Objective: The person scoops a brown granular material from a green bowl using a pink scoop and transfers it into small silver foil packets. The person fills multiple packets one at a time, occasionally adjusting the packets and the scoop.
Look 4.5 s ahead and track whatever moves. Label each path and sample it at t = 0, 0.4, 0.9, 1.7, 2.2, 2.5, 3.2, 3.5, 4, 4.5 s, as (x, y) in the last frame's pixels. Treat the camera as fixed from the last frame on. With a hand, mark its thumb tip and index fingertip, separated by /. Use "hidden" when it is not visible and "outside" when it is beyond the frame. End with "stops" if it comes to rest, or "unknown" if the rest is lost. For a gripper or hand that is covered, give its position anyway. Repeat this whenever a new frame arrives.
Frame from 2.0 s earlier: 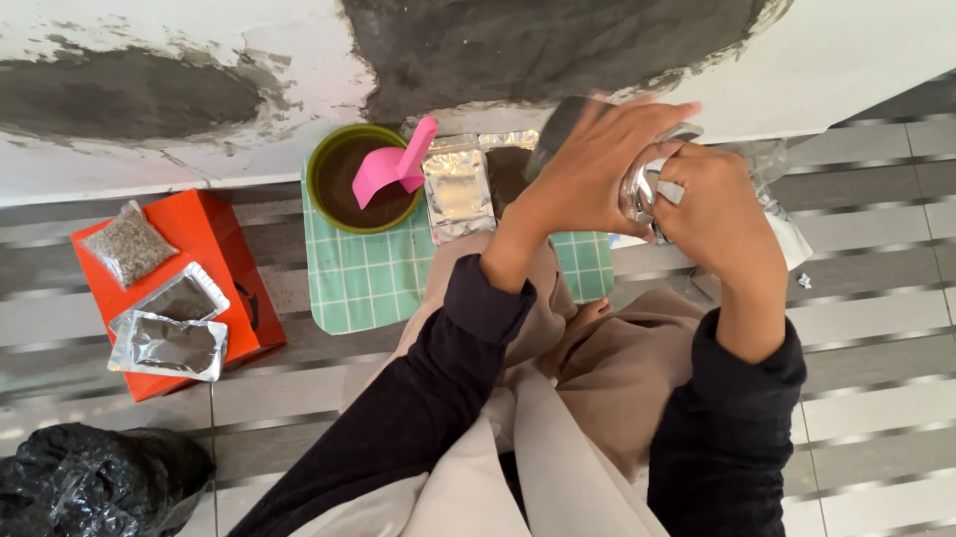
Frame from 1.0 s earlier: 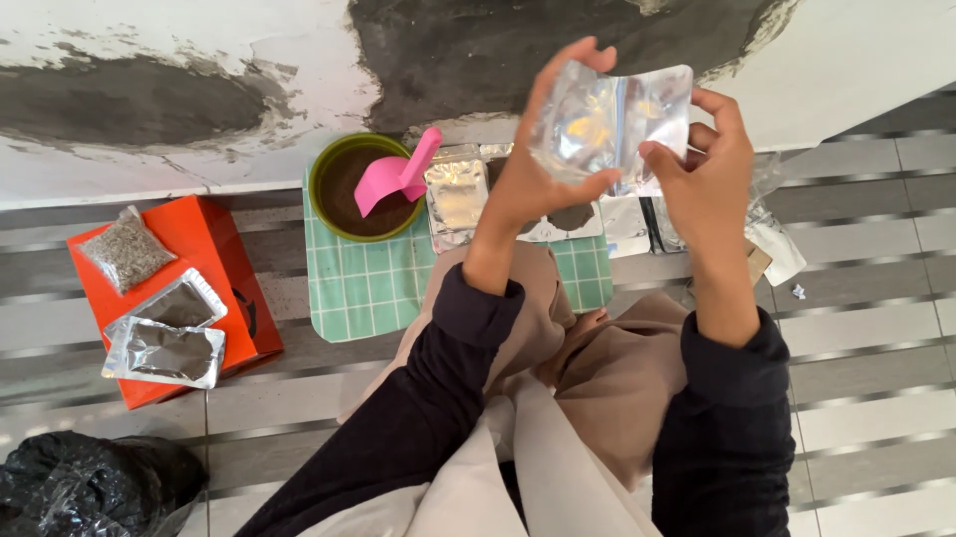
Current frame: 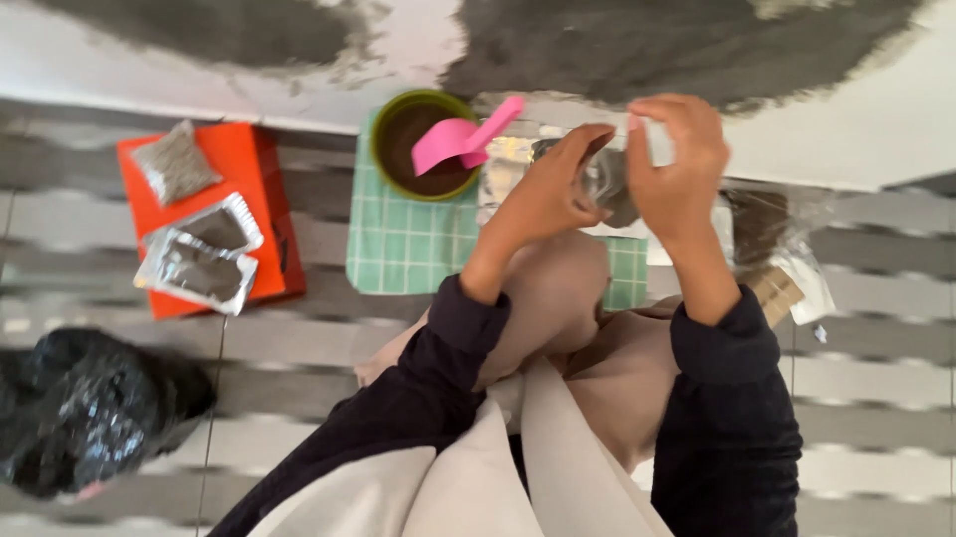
pink plastic scoop: (460, 139) (453, 149) (463, 141) (512, 126) (507, 131) (508, 136) (533, 142) (561, 152) (585, 184) (551, 199)
small silver foil packet: (612, 176) (445, 226) (460, 233) (468, 218) (467, 220) (464, 220) (462, 218) (470, 215) (475, 213) (471, 220)
left hand: (607, 215)/(613, 132) (477, 251)/(449, 188) (465, 262)/(462, 198) (479, 245)/(474, 180) (475, 248)/(471, 182) (471, 251)/(470, 181) (473, 242)/(465, 181) (488, 241)/(472, 179) (503, 240)/(476, 181) (508, 239)/(479, 180)
right hand: (636, 115)/(631, 110) (474, 162)/(470, 119) (490, 143)/(495, 146) (537, 129)/(546, 127) (534, 134)/(544, 134) (531, 145)/(541, 140) (559, 158)/(574, 154) (588, 171)/(603, 170) (618, 208)/(634, 206) (586, 211)/(598, 208)

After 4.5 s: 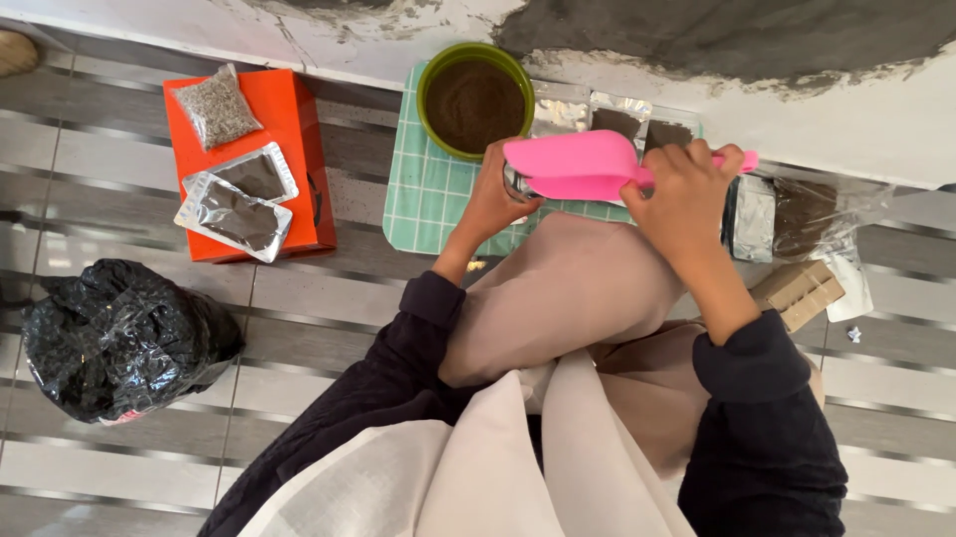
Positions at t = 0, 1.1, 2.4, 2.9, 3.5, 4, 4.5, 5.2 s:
pink plastic scoop: (602, 166) (563, 83) (559, 105) (582, 115) (614, 143) (594, 155) (579, 95) (551, 94)
small silver foil packet: (515, 182) (497, 183) (494, 184) (495, 179) (503, 179) (504, 179) (495, 182) (491, 183)
left hand: (551, 205)/(528, 141) (512, 207)/(504, 148) (503, 208)/(497, 144) (519, 204)/(496, 140) (534, 201)/(501, 142) (537, 204)/(503, 143) (520, 202)/(494, 147) (508, 202)/(491, 148)
right hand: (638, 180)/(651, 177) (592, 93)/(604, 90) (585, 120)/(597, 116) (611, 135)/(624, 134) (649, 168)/(664, 165) (628, 167)/(644, 167) (614, 106)/(622, 111) (578, 100)/(588, 102)

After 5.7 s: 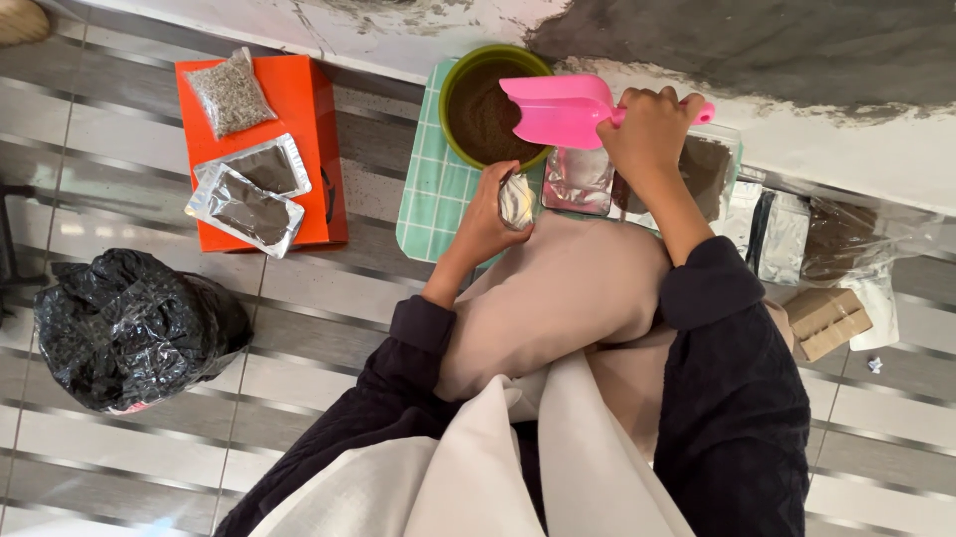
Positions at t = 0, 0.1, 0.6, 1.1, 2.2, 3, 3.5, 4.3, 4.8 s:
pink plastic scoop: (583, 113) (584, 113) (586, 113) (590, 113) (615, 144) (609, 187) (634, 125) (590, 105) (584, 113)
left hand: (533, 223)/(518, 165) (534, 223)/(519, 166) (533, 224)/(519, 165) (534, 223)/(519, 165) (549, 226)/(516, 164) (564, 227)/(526, 164) (547, 225)/(520, 167) (528, 227)/(514, 169) (530, 226)/(515, 167)
right hand: (616, 123)/(623, 132) (613, 125)/(621, 131) (614, 127)/(621, 123) (617, 127)/(625, 124) (643, 168)/(656, 164) (646, 190)/(663, 198) (671, 146)/(678, 149) (615, 113)/(631, 111) (614, 123)/(623, 135)

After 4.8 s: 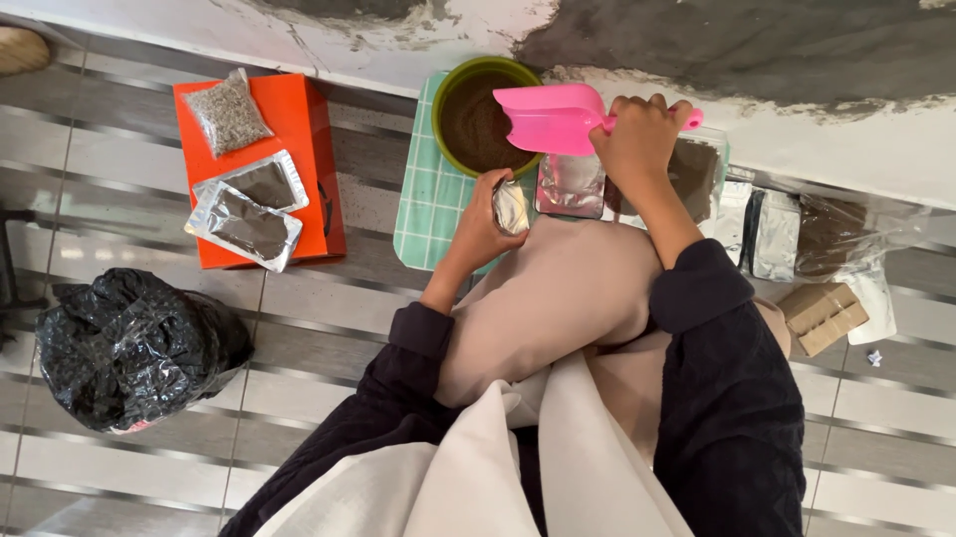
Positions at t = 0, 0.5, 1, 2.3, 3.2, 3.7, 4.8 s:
pink plastic scoop: (575, 119) (576, 122) (591, 129) (622, 191) (606, 118) (577, 111) (575, 125)
left hand: (527, 230)/(511, 174) (527, 235)/(510, 174) (537, 232)/(509, 171) (552, 227)/(514, 171) (534, 232)/(506, 175) (521, 232)/(500, 177) (526, 232)/(501, 177)
right hand: (606, 127)/(615, 139) (603, 141)/(613, 137) (618, 150)/(629, 146) (655, 211)/(673, 209) (639, 129)/(648, 138) (600, 116)/(617, 116) (605, 138)/(611, 144)

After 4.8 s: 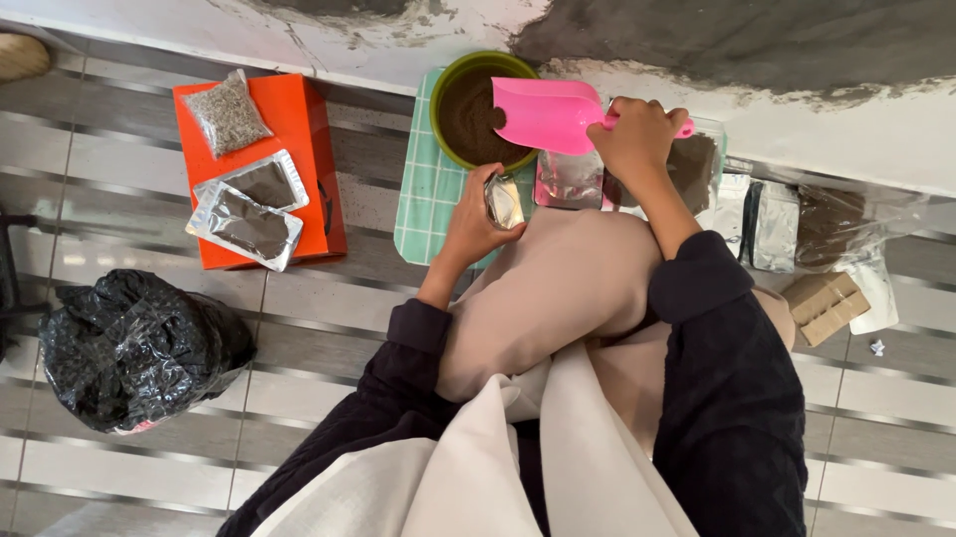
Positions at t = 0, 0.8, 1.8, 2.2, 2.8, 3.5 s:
pink plastic scoop: (572, 116) (611, 139) (601, 193) (625, 134) (587, 99) (571, 101)
small silver foil packet: (503, 200) (504, 198) (521, 214) (516, 201) (505, 193) (503, 192)
left hand: (525, 224)/(500, 168) (534, 220)/(498, 162) (562, 225)/(525, 171) (546, 223)/(518, 169) (533, 216)/(503, 161) (532, 214)/(500, 158)
right hand: (602, 128)/(608, 134) (641, 163)/(652, 162) (637, 196)/(653, 203) (677, 148)/(682, 170) (616, 100)/(626, 97) (593, 102)/(606, 97)

